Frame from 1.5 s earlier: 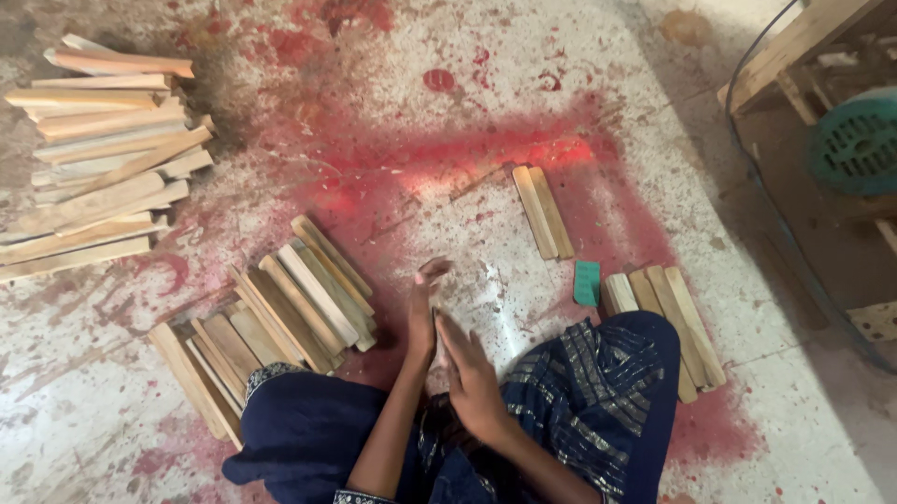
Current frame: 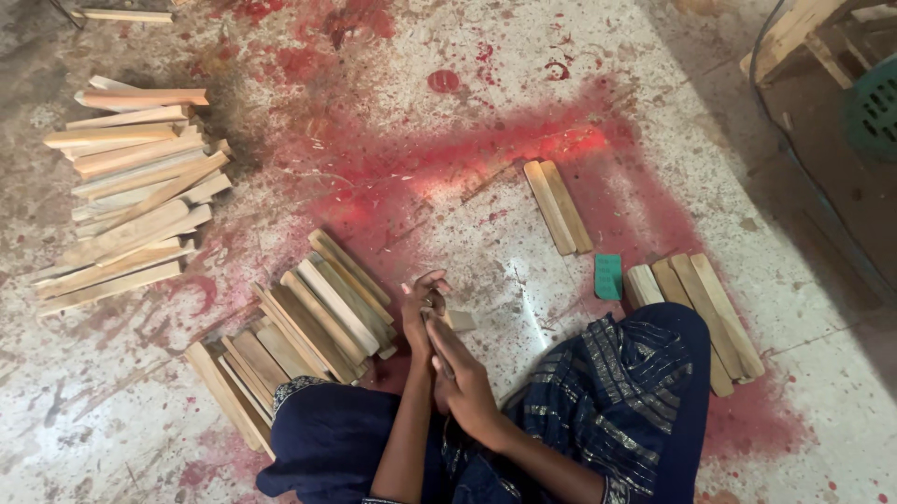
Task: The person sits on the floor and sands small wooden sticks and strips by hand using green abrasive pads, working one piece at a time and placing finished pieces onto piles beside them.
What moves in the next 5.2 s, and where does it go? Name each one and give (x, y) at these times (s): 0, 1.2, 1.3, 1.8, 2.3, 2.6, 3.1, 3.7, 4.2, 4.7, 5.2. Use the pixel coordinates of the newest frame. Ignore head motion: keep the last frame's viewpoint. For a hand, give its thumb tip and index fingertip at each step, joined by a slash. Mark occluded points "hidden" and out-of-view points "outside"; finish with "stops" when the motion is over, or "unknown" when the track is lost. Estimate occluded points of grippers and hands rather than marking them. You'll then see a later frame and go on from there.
dark brown sandpaper piece: (437, 350) (443, 339) (447, 339) (458, 349) (465, 335) (467, 342) (467, 349) (473, 332) (469, 352) (475, 348) (471, 341)
left hand: (414, 284)/(442, 272) (402, 286)/(437, 256) (410, 284)/(436, 256) (428, 281)/(444, 255) (450, 278)/(456, 257) (436, 277)/(455, 259) (438, 279)/(458, 258) (441, 283)/(478, 268) (439, 286)/(471, 268) stops
right hand: (434, 352)/(432, 314) (440, 349)/(438, 312) (442, 348)/(441, 311) (449, 349)/(448, 312) (457, 347)/(458, 310) (458, 351)/(458, 309) (457, 353)/(459, 314) (463, 344)/(464, 310) (457, 355)/(460, 316) (465, 355)/(461, 319) (464, 354)/(462, 315)

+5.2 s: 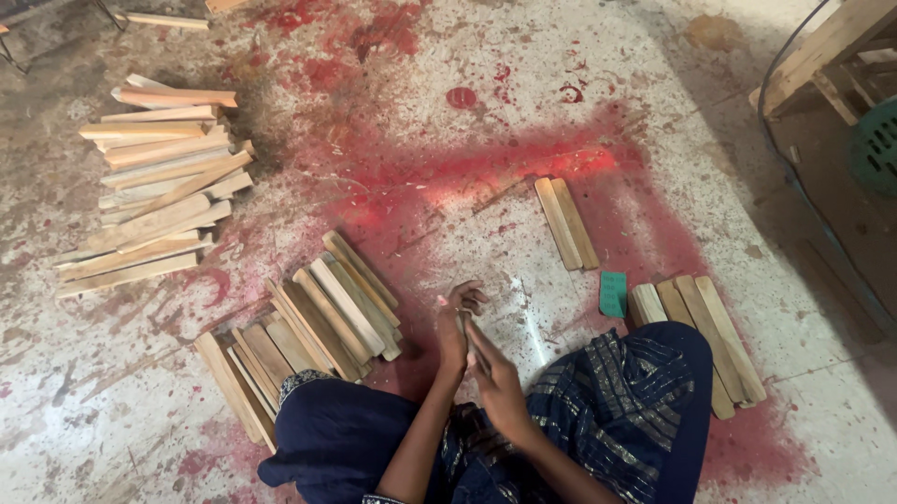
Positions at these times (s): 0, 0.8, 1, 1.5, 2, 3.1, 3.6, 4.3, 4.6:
pale wooden stick: (461, 319) (458, 317) (460, 314) (461, 322) hidden hidden (449, 324) (441, 330) (432, 327)
dark brown sandpaper piece: (475, 350) (472, 367) (469, 354) (464, 362) (463, 355) (463, 357) (469, 338) (469, 343) (454, 352)
left hand: (452, 294)/(476, 285) (444, 296)/(479, 284) (441, 296)/(471, 279) (433, 296)/(466, 278) (432, 297)/(455, 275) (430, 294)/(443, 268) (424, 295)/(430, 270) (412, 297)/(431, 281) (412, 300)/(433, 286)
right hand: (468, 363)/(468, 324) (465, 361)/(463, 326) (461, 360)/(461, 323) (455, 362)/(458, 325) (456, 358)/(458, 322) (455, 358)/(454, 321) (461, 348)/(460, 311) (465, 356)/(461, 316) (454, 359)/(447, 327)

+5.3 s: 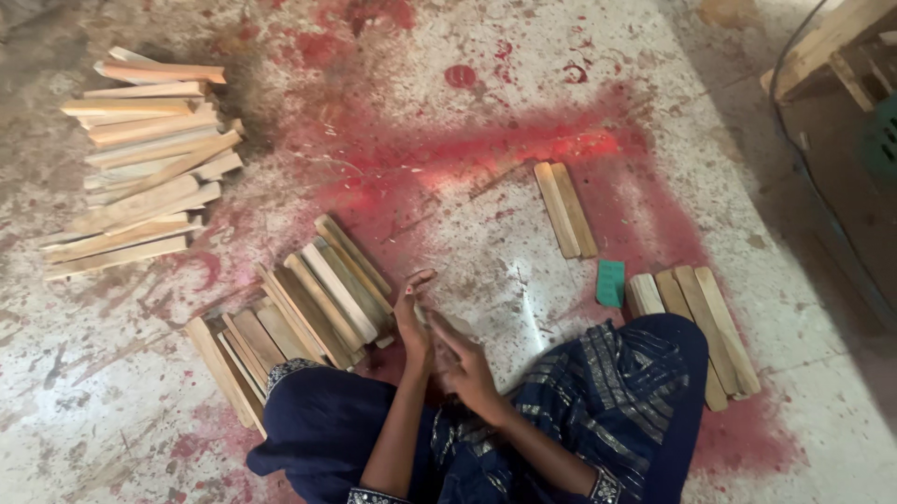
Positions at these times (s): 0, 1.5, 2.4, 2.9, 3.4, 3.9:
pale wooden stick: (422, 314) (457, 330) (480, 270) (447, 291) (465, 302) (457, 281)
dark brown sandpaper piece: (443, 343) hidden (490, 316) (482, 297) (495, 293) (493, 298)
left hand: (407, 289)/(428, 274) (505, 310)/(491, 297) (492, 273)/(476, 256) (471, 288)/(460, 268) (487, 293)/(479, 276) (487, 285)/(477, 269)
right hand: (439, 344)/(433, 314) (448, 343)/(455, 321) (482, 297)/(472, 283) (480, 294)/(471, 297) (489, 297)/(472, 296) (491, 297)/(481, 304)

